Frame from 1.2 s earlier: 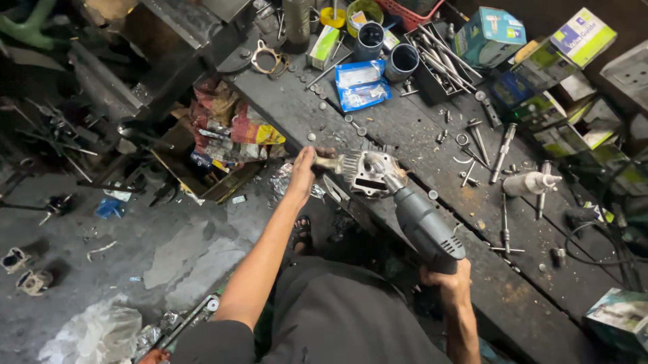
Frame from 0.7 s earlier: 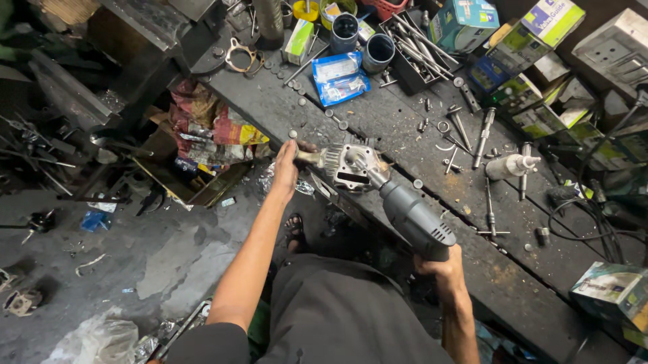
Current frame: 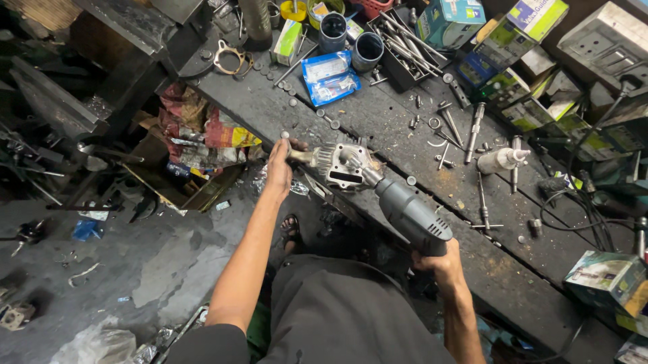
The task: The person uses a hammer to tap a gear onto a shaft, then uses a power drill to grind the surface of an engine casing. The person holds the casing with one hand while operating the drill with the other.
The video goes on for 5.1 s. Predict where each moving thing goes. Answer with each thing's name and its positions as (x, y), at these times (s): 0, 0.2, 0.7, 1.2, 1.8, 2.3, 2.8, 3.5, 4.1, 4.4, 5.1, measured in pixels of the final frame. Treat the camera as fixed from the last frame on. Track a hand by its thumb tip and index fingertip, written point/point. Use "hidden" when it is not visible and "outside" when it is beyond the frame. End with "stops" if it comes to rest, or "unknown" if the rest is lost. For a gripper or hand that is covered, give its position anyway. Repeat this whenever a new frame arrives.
left hand: (283, 140)/(295, 142) (284, 139)/(296, 142) (285, 139)/(297, 143) (282, 154)/(292, 154) (292, 188)/(303, 187) (286, 191)/(297, 187) (286, 191)/(299, 187) (287, 191)/(300, 187) (287, 190)/(301, 188) (288, 190)/(306, 186) (289, 191)/(312, 185)
right hand: (421, 261)/(418, 245) (418, 263)/(414, 248) (419, 259)/(416, 245) (425, 269)/(422, 253) (422, 287)/(423, 266) (423, 289)/(421, 263) (434, 287)/(429, 255) (435, 288)/(429, 262) (438, 287)/(433, 259) (432, 287)/(435, 256) (425, 284)/(425, 257)

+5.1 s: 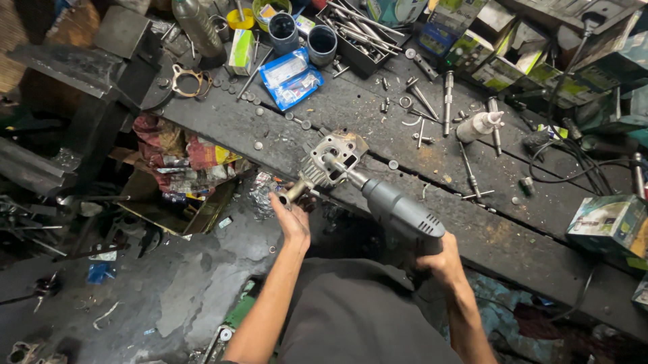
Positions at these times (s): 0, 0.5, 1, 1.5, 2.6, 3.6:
right hand: (418, 261)/(415, 234) (430, 256)/(422, 231) (431, 258)/(424, 228) (431, 260)/(424, 237) (435, 258)/(426, 229) (424, 263)/(418, 232)

